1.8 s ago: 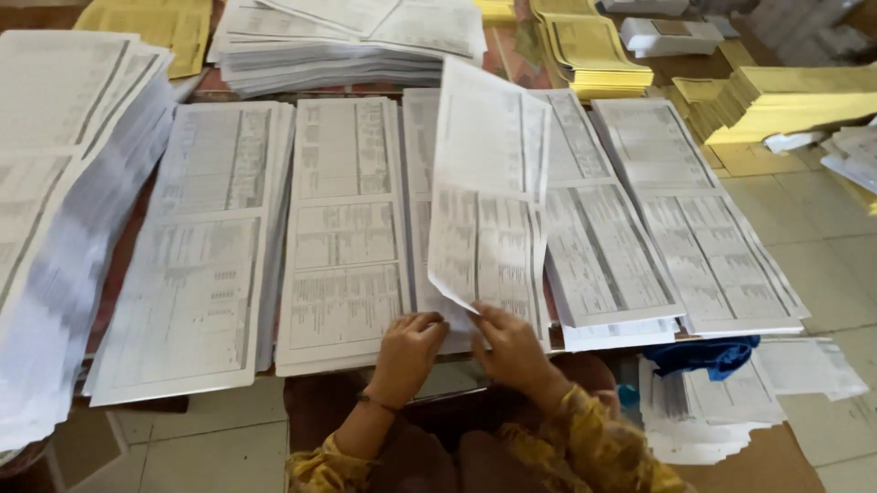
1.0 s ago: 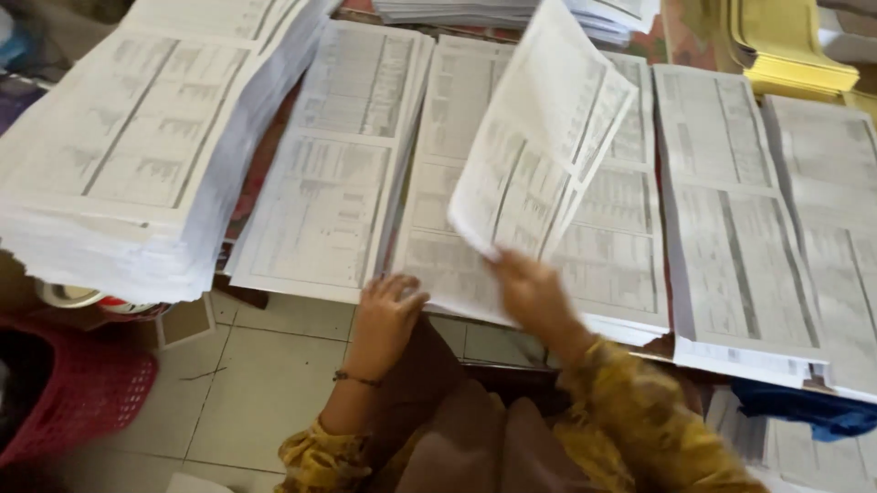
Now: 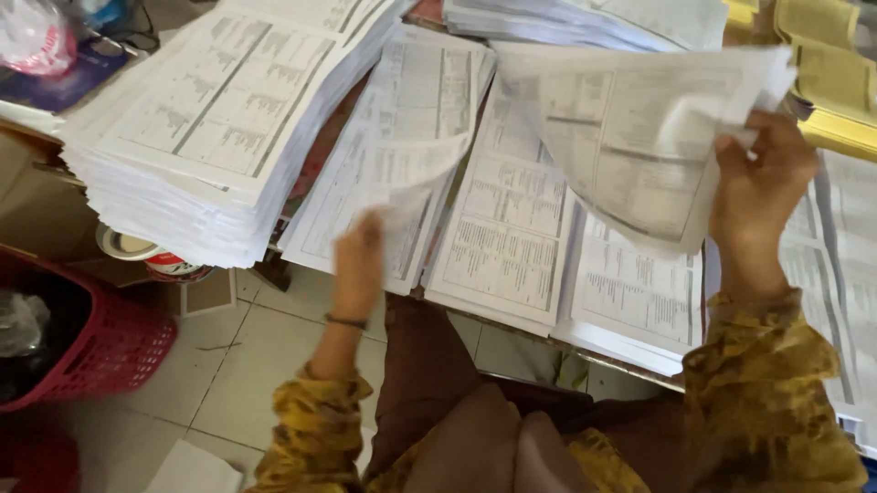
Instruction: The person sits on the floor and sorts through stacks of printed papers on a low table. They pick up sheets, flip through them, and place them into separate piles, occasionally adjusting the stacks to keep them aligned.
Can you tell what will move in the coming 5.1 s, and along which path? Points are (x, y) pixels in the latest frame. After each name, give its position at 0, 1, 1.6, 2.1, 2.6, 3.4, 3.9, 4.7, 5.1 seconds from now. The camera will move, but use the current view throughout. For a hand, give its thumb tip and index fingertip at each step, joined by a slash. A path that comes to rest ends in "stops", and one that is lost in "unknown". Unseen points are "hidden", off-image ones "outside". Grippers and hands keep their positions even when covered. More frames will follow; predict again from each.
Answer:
set of long printed white sheets: (623, 137) (497, 198) (486, 215) (466, 266) (498, 322) (544, 263) (507, 280) (505, 279) (524, 259)
left hand: (372, 217)/(391, 216) (483, 330)/(455, 278) (398, 333)/(402, 321) (262, 350)/(272, 341) (293, 312)/(311, 298) (356, 225)/(359, 217) (351, 231)/(348, 228) (361, 223)/(353, 238) (357, 208)/(365, 195)
right hand: (722, 140)/(736, 121) (501, 277)/(507, 222) (524, 280)/(518, 274) (641, 267)/(616, 257) (728, 332)/(712, 325) (751, 313)/(755, 305) (682, 310)/(682, 290) (667, 304)/(662, 302) (709, 297)/(707, 296)

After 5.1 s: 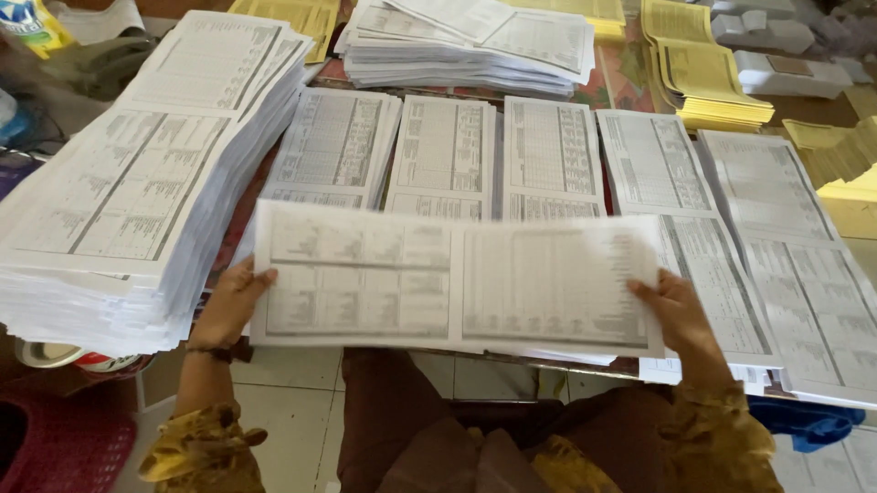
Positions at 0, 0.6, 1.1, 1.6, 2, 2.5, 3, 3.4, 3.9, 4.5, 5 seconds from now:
set of long printed white sheets: (455, 281) (472, 254) (499, 264) (392, 204) (170, 111) (166, 124) stops
set of long printed white sheets: (788, 246) (788, 246) (788, 246) (788, 246) (788, 246) (788, 246) (788, 246) (788, 246) (788, 246) (788, 246) (796, 266)
left hand: (277, 266)/(286, 252) (273, 270)/(281, 248) (278, 291)/(296, 277) (152, 309)/(166, 297) (28, 229)/(29, 212) (47, 250)/(24, 268) (135, 325)/(90, 295) (388, 307)/(396, 289) (420, 304)/(420, 290) (422, 295)/(421, 281) (655, 355)/(671, 316)
right hand: (623, 281)/(625, 281) (649, 292)/(648, 280) (651, 291)/(657, 292) (642, 250)/(611, 248) (577, 294)/(572, 290) (578, 295)/(573, 291) (576, 299)/(571, 295) (576, 300)/(570, 292) (576, 303)/(569, 295) (784, 361)/(804, 321) (848, 398)/(844, 390)

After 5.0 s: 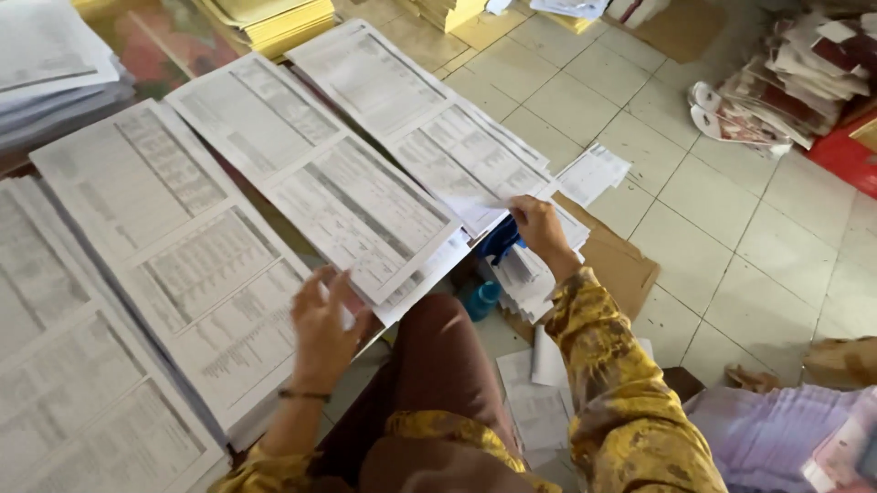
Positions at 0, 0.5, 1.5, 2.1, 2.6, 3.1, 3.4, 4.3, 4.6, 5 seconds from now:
set of long printed white sheets: (432, 126) (380, 134) (245, 210) (135, 203) (71, 340) (139, 235) outside (29, 392) (21, 442) (48, 449)
left hand: (369, 309)/(349, 271) (385, 308)/(390, 304) (257, 403)/(255, 399) outside outside outside outside outside outside outside
right hand: (507, 209)/(502, 206) (414, 221)/(406, 218) (273, 398)/(258, 378) (165, 321)/(151, 326) (136, 439)/(147, 436) (133, 279)/(125, 250) outside outside outside outside

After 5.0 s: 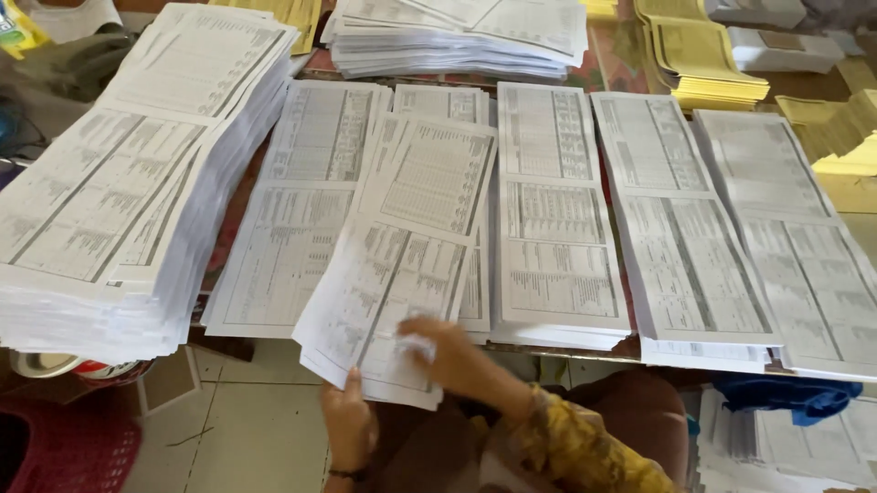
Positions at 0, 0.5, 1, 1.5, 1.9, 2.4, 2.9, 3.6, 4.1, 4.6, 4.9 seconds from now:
set of long printed white sheets: (411, 246) (369, 249) (373, 297) (446, 304) (482, 239) (458, 254) (446, 295) (481, 230) (471, 305) (204, 119) (120, 109)
left hand: (353, 366)/(354, 352) (286, 396)/(280, 368) (142, 451)/(141, 415) (242, 348)/(251, 322) (251, 272)/(246, 241) (272, 256)/(274, 238) (292, 278)/(291, 285) (258, 262)/(260, 238) (249, 316)/(261, 305) (48, 311)/(33, 307) (74, 266)/(41, 251)
right hand: (415, 349)/(396, 333) (474, 291)/(463, 291) (471, 263)/(455, 258) (660, 269)/(647, 262) (708, 264)/(714, 256) (653, 269)/(640, 259) (605, 287)/(612, 259) (676, 269)/(675, 257) unknown

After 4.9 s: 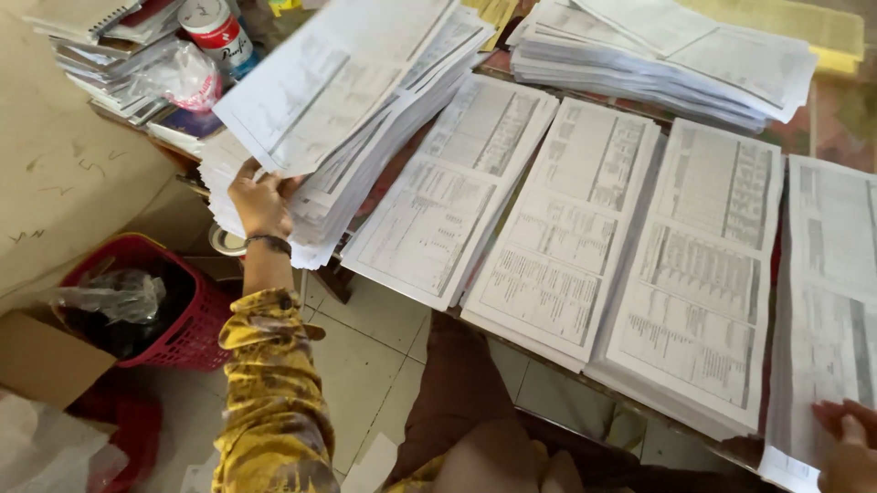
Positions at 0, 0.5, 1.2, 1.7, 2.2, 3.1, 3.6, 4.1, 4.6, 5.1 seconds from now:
set of long printed white sheets: (349, 62) (352, 87) hidden hidden hidden (356, 80) stops
set of long printed white sheets: outside outside outside outside (876, 333) (736, 251) (574, 217) (658, 219) (582, 140) (537, 218)
left hand: (282, 174)/(265, 155) (268, 181)/(268, 187) (603, 299)/(621, 278) (760, 469)/(806, 451) (757, 413)/(778, 368) (524, 343)/(529, 280) (504, 308)/(507, 287) (397, 267)/(400, 270) (506, 320)/(521, 307) (425, 345)/(425, 326)
right hand: (851, 411)/(843, 403) (828, 399)/(837, 397) outside outside outside (823, 311)/(825, 272) (523, 320)/(527, 317) (723, 253)/(752, 242) (615, 203)/(591, 178) (493, 329)/(469, 314)

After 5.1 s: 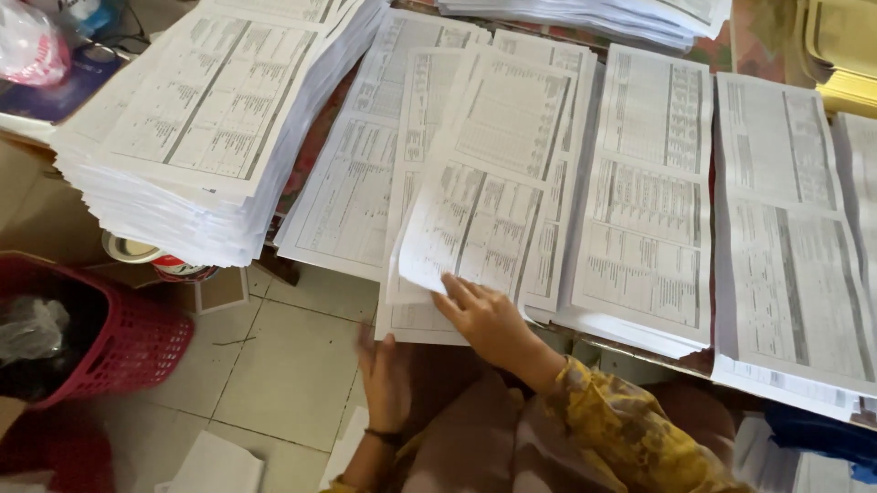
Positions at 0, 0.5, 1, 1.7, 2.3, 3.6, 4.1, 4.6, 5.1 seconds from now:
set of long printed white sheets: (486, 178) (456, 183) (423, 184) (525, 309) (564, 247) (515, 270) (534, 271) (311, 20) (257, 29)
left hand: (392, 337)/(388, 315) (412, 325)/(418, 303) (368, 330)/(357, 325) (308, 286)/(325, 274) (357, 173)/(372, 150) (363, 214)/(356, 215) (354, 227)/(364, 212) (176, 161)/(188, 146) (146, 165)/(112, 151)
right hand: (460, 306)/(433, 295) (447, 315)/(420, 300) (561, 269)/(556, 249) (819, 296)/(768, 282) (872, 289)/(847, 278) (711, 298)/(716, 278) (736, 294)/(742, 275) (676, 286)/(663, 278) (660, 296)/(651, 290)

